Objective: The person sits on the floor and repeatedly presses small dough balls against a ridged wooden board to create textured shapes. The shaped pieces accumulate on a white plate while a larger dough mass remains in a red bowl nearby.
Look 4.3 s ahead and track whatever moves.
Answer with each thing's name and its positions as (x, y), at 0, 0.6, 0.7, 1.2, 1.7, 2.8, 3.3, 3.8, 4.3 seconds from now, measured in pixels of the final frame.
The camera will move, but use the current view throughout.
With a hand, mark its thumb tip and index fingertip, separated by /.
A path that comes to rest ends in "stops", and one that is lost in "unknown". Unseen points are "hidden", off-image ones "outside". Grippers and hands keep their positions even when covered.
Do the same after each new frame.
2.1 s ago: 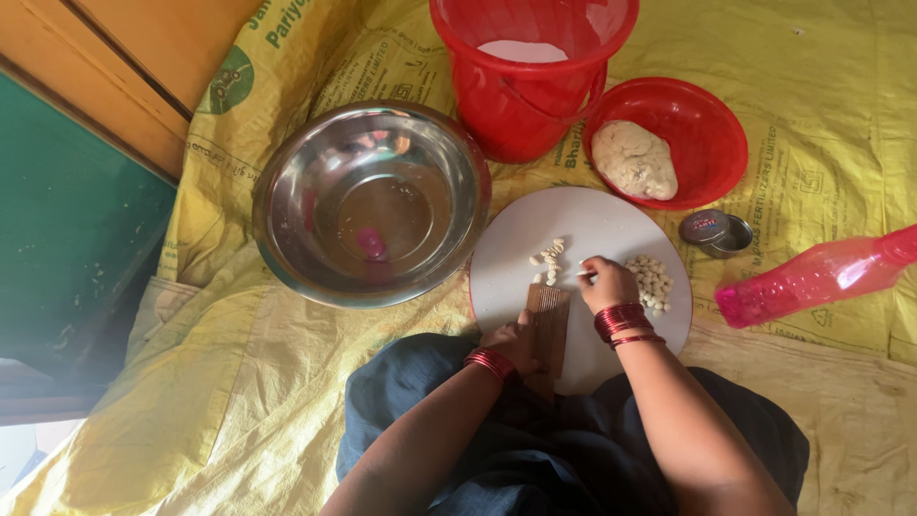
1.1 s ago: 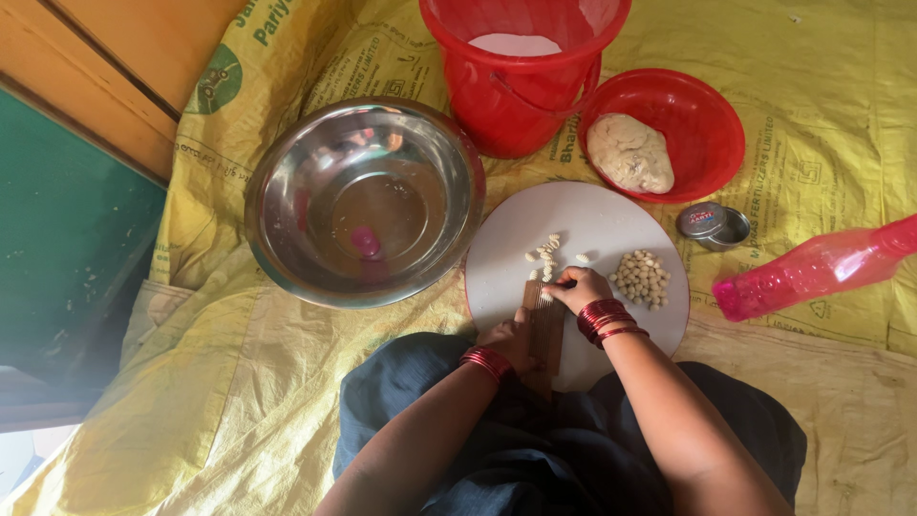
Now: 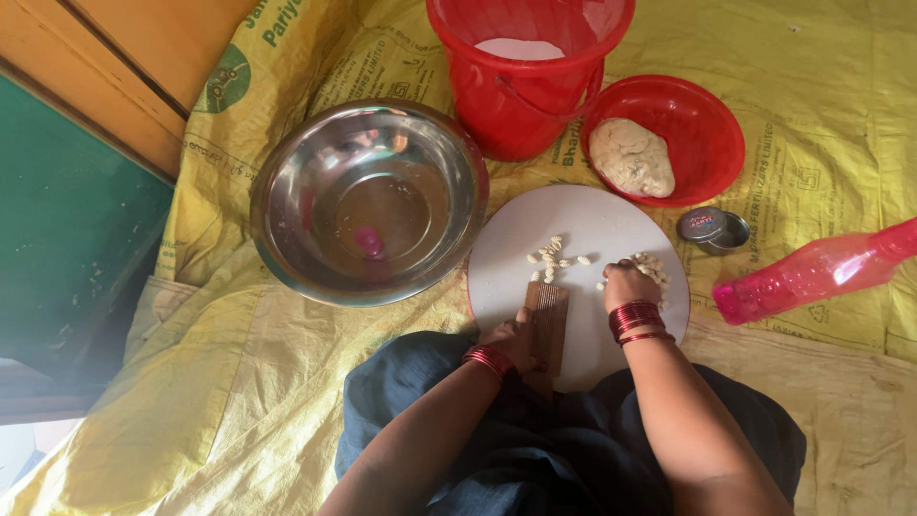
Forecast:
small dough piece: hidden (554, 301) (553, 301) (547, 302) (550, 297) (570, 267) (570, 267) (570, 267) hidden
small dough piece: hidden hidden hidden hidden hidden (548, 303) (549, 302) (549, 301) (562, 276)
right hand: (617, 283)/(606, 276) (548, 315)/(559, 303) (548, 317)/(566, 292) (545, 300)/(569, 294) (551, 294)/(568, 295) (547, 307)/(550, 299) (541, 313)/(563, 290) (550, 293)/(562, 295) (557, 276)/(574, 276)

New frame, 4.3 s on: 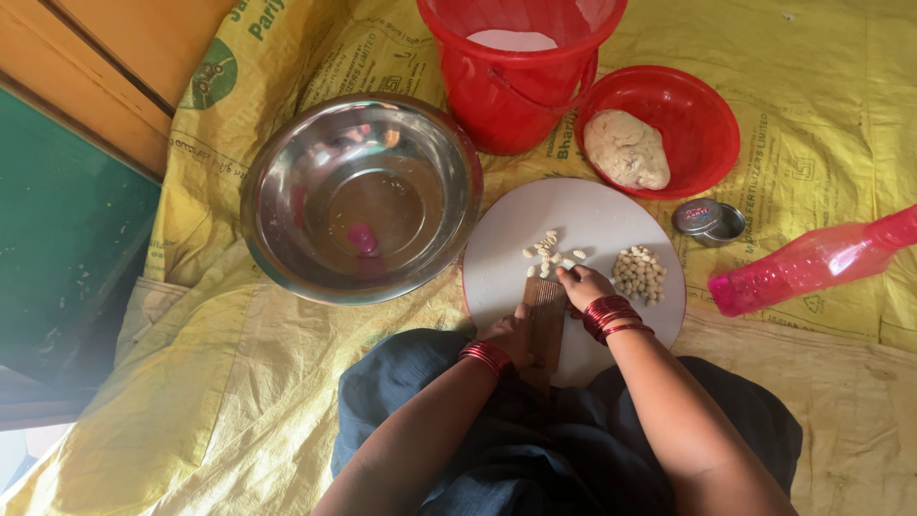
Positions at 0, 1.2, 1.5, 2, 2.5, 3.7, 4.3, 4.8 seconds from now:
handful of small dough balls: (630, 272) (623, 267) (602, 279) (591, 294) (591, 294) (591, 294) hidden hidden
small dough piece: hidden hidden hidden (594, 263) hidden (568, 264) hidden hidden
small dough piece: hidden hidden hidden hidden hidden (605, 260) (568, 275) (562, 279)
right hand: (555, 269)/(572, 269) (627, 279)/(624, 260) (601, 290)/(596, 275) (587, 270)/(590, 263) (552, 305)/(559, 280) (609, 245)/(603, 252) (570, 282)/(573, 276) (548, 307)/(560, 285)

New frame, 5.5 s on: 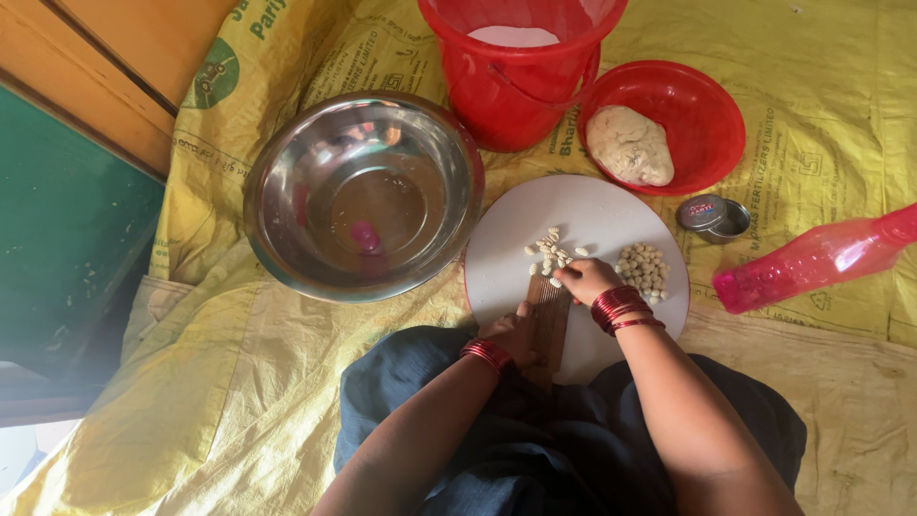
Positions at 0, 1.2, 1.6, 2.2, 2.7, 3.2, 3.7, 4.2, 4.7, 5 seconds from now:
small dough piece: hidden (554, 297) (550, 300) (553, 290) (558, 274) (562, 263) hidden hidden hidden hidden
small dough piece: hidden hidden hidden hidden hidden (578, 286) (552, 297) (550, 300) (551, 290) (554, 278)
right hand: (557, 277)/(561, 279) (555, 298)/(561, 291) (549, 303)/(564, 281) (555, 285)/(564, 282) (555, 275)/(565, 270) (580, 290)/(578, 281) (551, 307)/(555, 296) (550, 301)/(567, 285) (554, 286)/(562, 275) (553, 285)/(555, 278)

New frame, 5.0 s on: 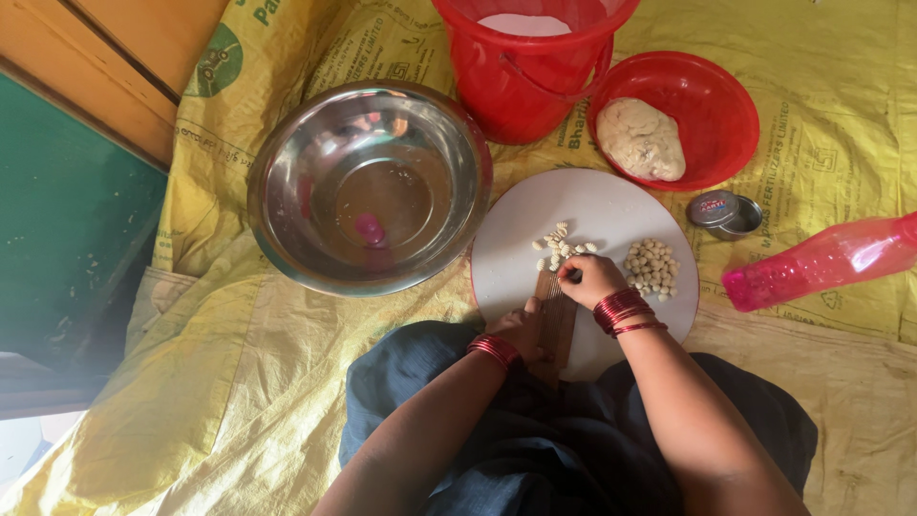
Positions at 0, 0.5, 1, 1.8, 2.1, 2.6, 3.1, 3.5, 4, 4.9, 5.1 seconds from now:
small dough piece: (560, 275) (578, 252) (580, 229) stops
small dough piece: hidden hidden (590, 289) (560, 294) (558, 299) (561, 281) (566, 265) (578, 239) stops
small dough piece: hidden hidden hidden hidden hidden hidden hidden (616, 263) (562, 285) stops
right hand: (558, 282)/(561, 275) (580, 252)/(579, 247) (596, 295)/(591, 288) (560, 306)/(565, 286) (558, 302)/(571, 279) (568, 273)/(572, 275) (563, 268)/(568, 261) (615, 260)/(613, 254) (565, 291)/(566, 282) (565, 281)/(570, 278) (570, 272)/(569, 277)

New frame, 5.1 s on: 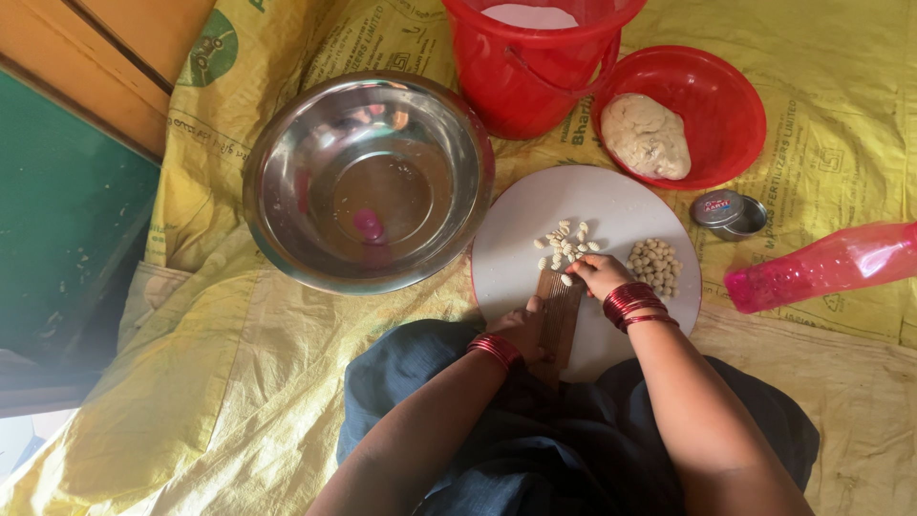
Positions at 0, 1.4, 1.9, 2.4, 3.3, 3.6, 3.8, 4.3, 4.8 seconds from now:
small dough piece: (566, 280) (578, 254) hidden hidden hidden hidden hidden hidden hidden
small dough piece: hidden (557, 293) (555, 293) (559, 280) (569, 263) hidden hidden hidden hidden
small dough piece: hidden hidden hidden hidden (600, 274) (556, 290) (557, 289) (559, 288) (563, 279)
right hand: (571, 268)/(569, 273) (559, 303)/(557, 293) (553, 294)/(569, 276) (554, 286)/(564, 273) (602, 278)/(599, 270) (559, 294)/(560, 284) (558, 299)/(571, 282) (561, 284)/(577, 279) (561, 286)/(567, 275)

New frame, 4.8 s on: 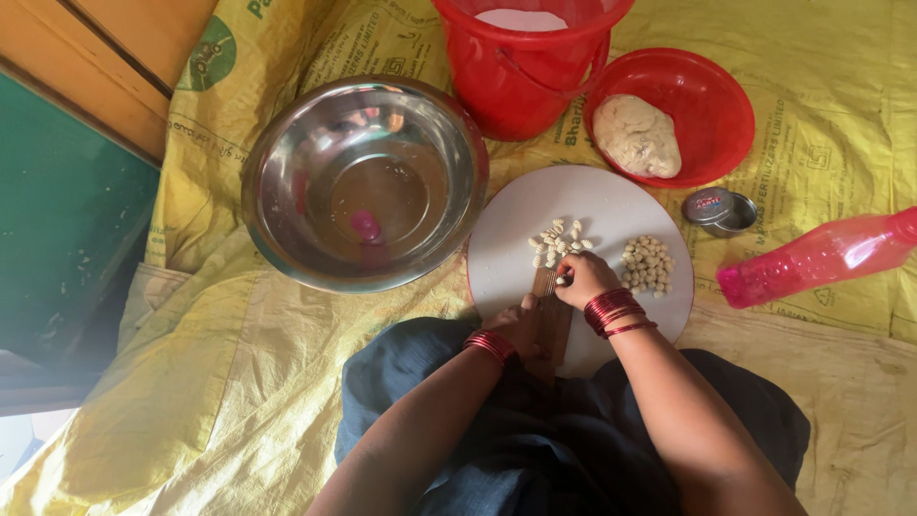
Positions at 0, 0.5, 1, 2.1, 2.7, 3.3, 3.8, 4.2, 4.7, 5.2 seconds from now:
small dough piece: hidden hidden (609, 272) (559, 283) (563, 274) (566, 266) hidden hidden hidden hidden
small dough piece: hidden hidden hidden hidden hidden (591, 273) (555, 293) stops
right hand: (557, 286)/(563, 275) (620, 237)/(619, 233) (611, 278)/(605, 270) (559, 280)/(571, 279) (561, 278)/(570, 271) (593, 273)/(599, 268) (555, 304)/(555, 294) (558, 301)/(571, 279) (561, 285)/(563, 285) (556, 294)/(564, 283)

